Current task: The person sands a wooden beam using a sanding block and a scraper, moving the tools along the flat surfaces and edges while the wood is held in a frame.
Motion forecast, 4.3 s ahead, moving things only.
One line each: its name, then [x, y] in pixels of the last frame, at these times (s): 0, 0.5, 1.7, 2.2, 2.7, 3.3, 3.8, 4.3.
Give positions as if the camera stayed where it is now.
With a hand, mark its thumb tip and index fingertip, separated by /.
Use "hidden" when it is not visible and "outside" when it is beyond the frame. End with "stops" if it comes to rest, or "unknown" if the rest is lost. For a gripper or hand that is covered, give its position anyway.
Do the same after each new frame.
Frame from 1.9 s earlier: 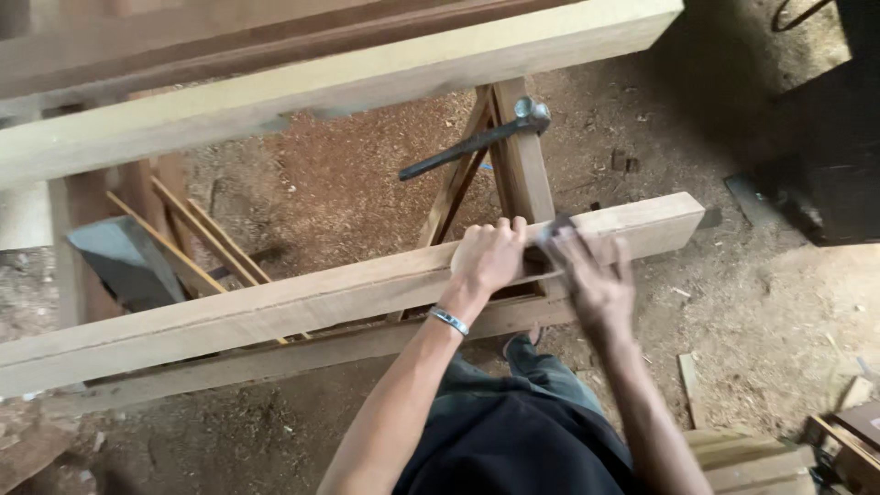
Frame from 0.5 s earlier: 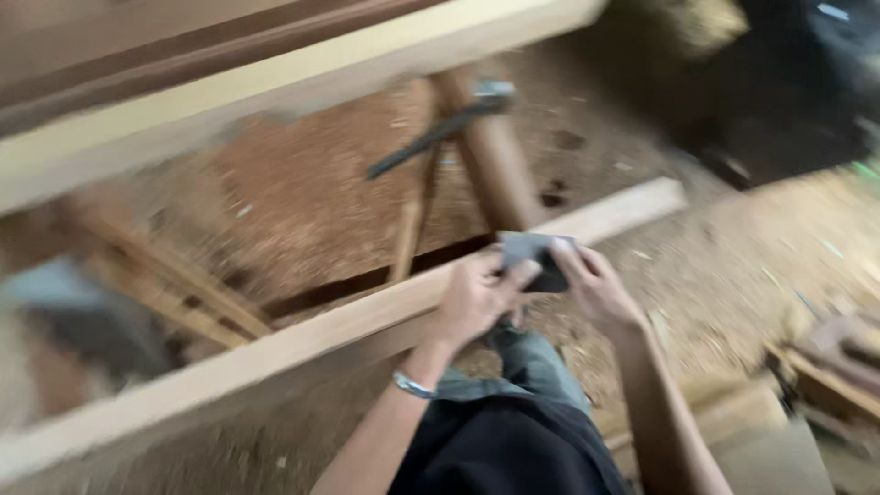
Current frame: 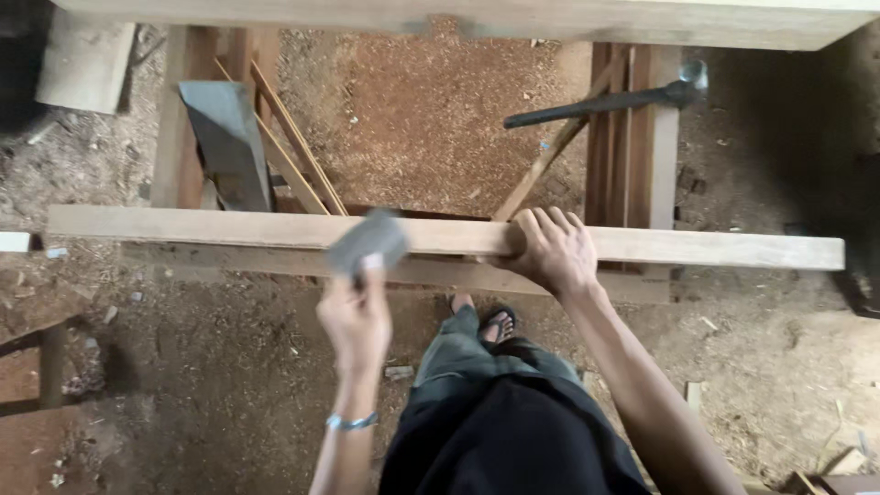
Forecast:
long pale wooden beam: [447, 238] [494, 253] [462, 212] [475, 208] stops
dark gray sanding block: [369, 245] [421, 278] [390, 195] [307, 176] [387, 190] [407, 186] [439, 182] [440, 180]
left hand: [376, 265]/[376, 256] [424, 293]/[419, 281] [388, 225]/[386, 185] [336, 204]/[317, 166] [416, 203]/[403, 171] [427, 191]/[410, 191] [470, 221]/[450, 159] [478, 216]/[462, 164]
right hand: [493, 274]/[531, 228] [500, 261]/[540, 233] [551, 177]/[567, 194] [556, 178]/[574, 193] [553, 176]/[577, 182] [549, 173]/[567, 189] [545, 171]/[567, 177] [547, 171]/[566, 180]

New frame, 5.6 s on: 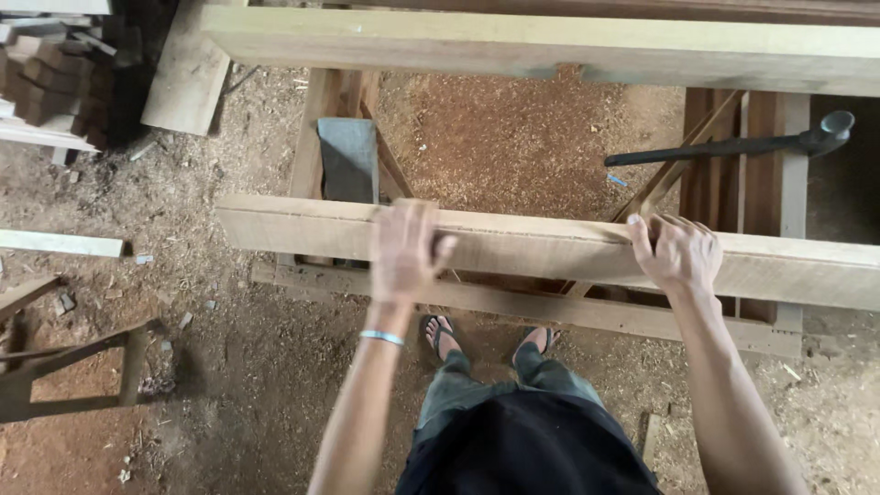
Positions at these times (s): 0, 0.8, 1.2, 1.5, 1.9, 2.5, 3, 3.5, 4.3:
dark gray sanding block: [410, 220] [518, 222] [550, 231] [412, 213] [451, 243] [542, 231] [564, 242] [513, 230] [298, 209]
left hand: [470, 236]/[442, 201] [539, 247]/[529, 212] [541, 248]/[558, 225] [452, 234]/[444, 202] [452, 261]/[459, 240] [528, 253]/[550, 229] [546, 263]/[560, 234] [493, 253]/[505, 223] [330, 230]/[323, 202]
right hand: [642, 221]/[658, 235] [642, 219]/[660, 227] [642, 220]/[655, 232] [642, 220]/[653, 233] [653, 224]/[680, 265] [656, 220]/[667, 228] [659, 226]/[674, 236] [671, 218]/[694, 238] [713, 205]/[720, 209]

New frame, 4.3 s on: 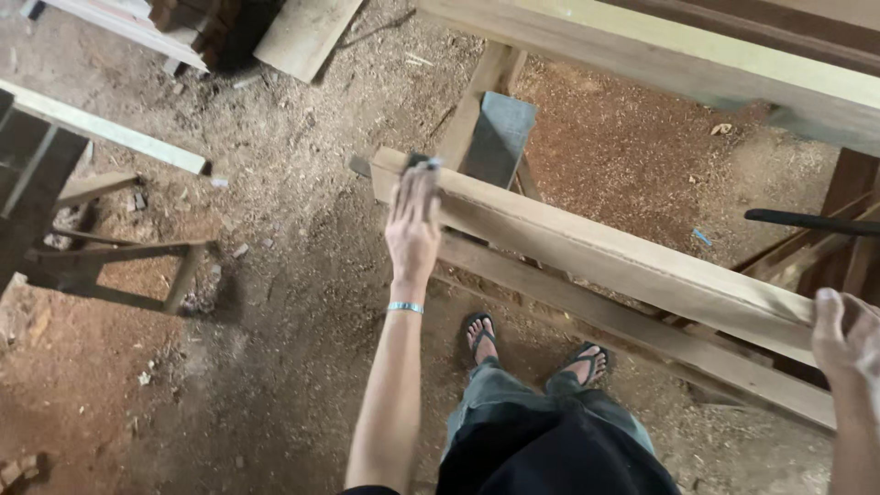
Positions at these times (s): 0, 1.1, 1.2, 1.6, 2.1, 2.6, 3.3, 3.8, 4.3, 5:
long pale wooden beam: [660, 278] [660, 278] [659, 278] [656, 277] [664, 278] [653, 278] [655, 287] [645, 285] [645, 289] [655, 290]
dark gray sanding block: [421, 173] [440, 186] [549, 229] [515, 210] [517, 208] [436, 221] [484, 255] [533, 273] [462, 246] [456, 244]
left hand: [444, 202]/[446, 172] [468, 222]/[465, 192] [513, 245]/[525, 216] [505, 244]/[511, 212] [509, 236]/[525, 203] [437, 240]/[436, 222] [482, 244]/[496, 238] [530, 261]/[542, 269] [462, 232]/[482, 242] [447, 236]/[451, 225]
right hand: [835, 280]/[836, 287] [859, 291]/[841, 309] [859, 290]/[835, 308] [847, 281]/[823, 300] [844, 279]/[819, 298] [852, 293]/[828, 311] [870, 318]/[849, 330] [858, 317]/[853, 329] [857, 323]/[839, 333] [862, 317]/[838, 328]

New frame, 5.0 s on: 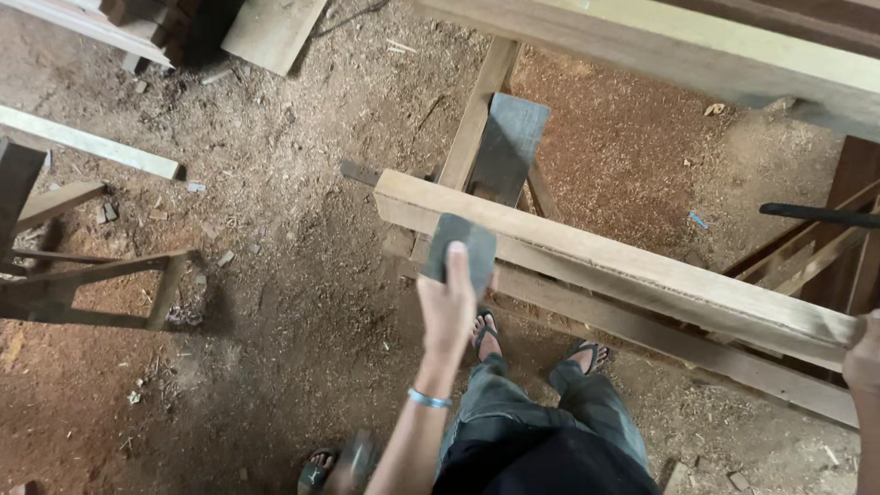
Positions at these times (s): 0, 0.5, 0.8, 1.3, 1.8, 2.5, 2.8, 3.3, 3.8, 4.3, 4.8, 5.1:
dark gray sanding block: [461, 254] [537, 241] [409, 199] [435, 211] [526, 247] [401, 209] [523, 223] [449, 207] [387, 203] [393, 195] [380, 212] [499, 232]
left hand: [451, 247]/[455, 235] [545, 264]/[546, 230] [449, 219]/[443, 188] [485, 226]/[485, 199] [518, 257]/[533, 235] [430, 213]/[412, 186] [511, 231]/[517, 215] [463, 227]/[472, 201] [428, 223]/[418, 193] [435, 213]/[422, 181] [420, 223]/[395, 191] [500, 246]/[509, 216]
right hand: [868, 303]/[842, 314] [876, 296]/[850, 313] outside/[857, 319] outside/[862, 323] [879, 293]/[854, 315] [854, 293]/[861, 307] [823, 299]/[860, 305] [845, 297]/[854, 309] [838, 298]/[840, 311] [832, 303]/[829, 316] [834, 313]/[825, 326] [832, 314]/[821, 326]

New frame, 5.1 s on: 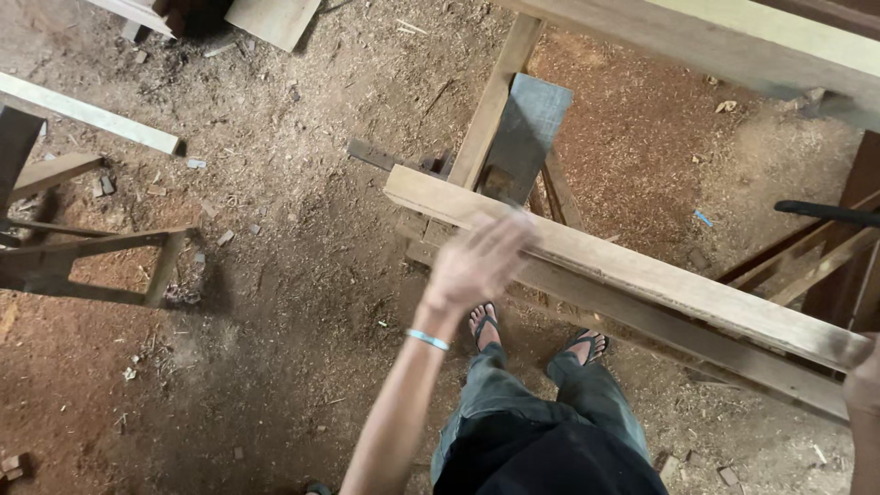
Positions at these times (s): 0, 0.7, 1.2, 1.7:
long pale wooden beam: [663, 290] [652, 287] [672, 306] [663, 304]
dark gray sanding block: [512, 230] [423, 176] [482, 203] [559, 248]
left hand: [512, 245]/[522, 214] [454, 191]/[446, 156] [496, 232]/[498, 198] [570, 271]/[569, 233]
right hand: [854, 317]/[841, 329] [868, 331]/[846, 341] [866, 345]/[845, 353] [863, 339]/[835, 352]

